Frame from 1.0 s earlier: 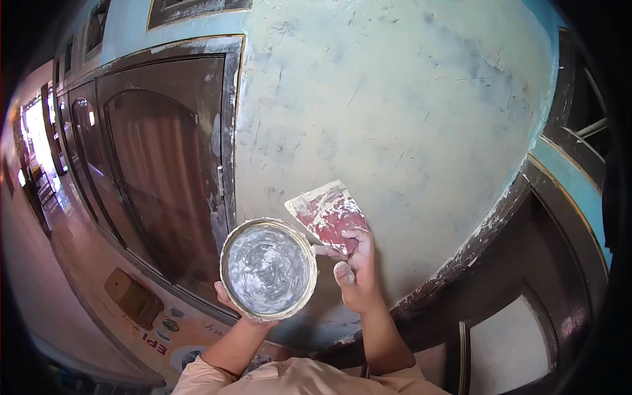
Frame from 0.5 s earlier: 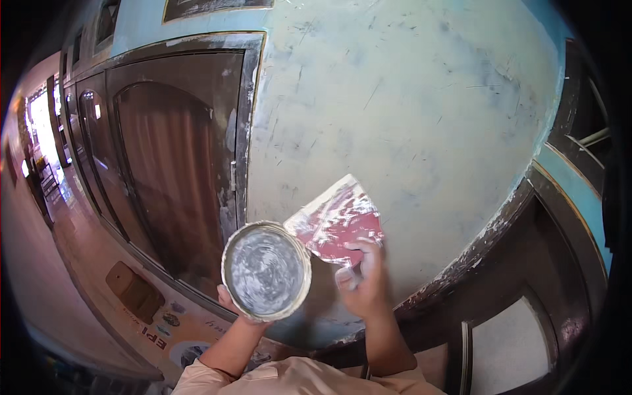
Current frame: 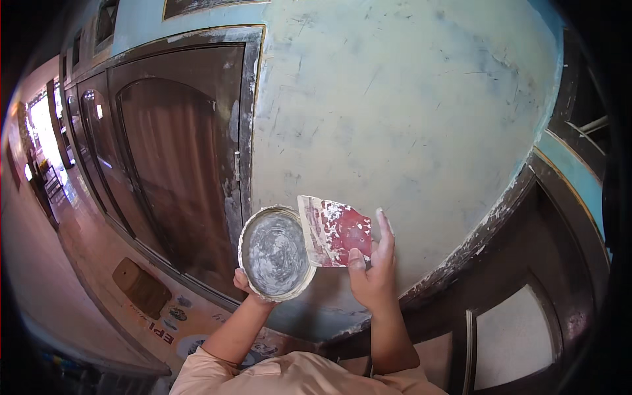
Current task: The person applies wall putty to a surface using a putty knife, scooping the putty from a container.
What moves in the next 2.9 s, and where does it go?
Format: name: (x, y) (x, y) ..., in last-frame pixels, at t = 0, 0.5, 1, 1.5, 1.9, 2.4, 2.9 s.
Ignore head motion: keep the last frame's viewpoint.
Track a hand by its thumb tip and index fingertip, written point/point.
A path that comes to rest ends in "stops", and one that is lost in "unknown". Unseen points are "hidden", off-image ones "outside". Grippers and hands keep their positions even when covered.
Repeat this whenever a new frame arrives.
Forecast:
round putty container: (276, 253) (291, 261) (300, 269) (283, 269) (260, 253) (271, 247) (266, 256)
red putty knife: (335, 232) (317, 252) (306, 283) (294, 276) (276, 259) (287, 251) (303, 260)
left hand: (232, 270)/(270, 228) (247, 272)/(284, 236) (250, 253)/(297, 245) (235, 266)/(274, 249) (218, 259)/(251, 235) (232, 245)/(274, 228) (253, 274)/(274, 239)
right hand: (357, 249)/(375, 214) (331, 273)/(334, 250) (335, 296)/(315, 286) (330, 288)/(311, 276) (301, 266)/(298, 254) (307, 254)/(307, 243) (320, 266)/(326, 246)

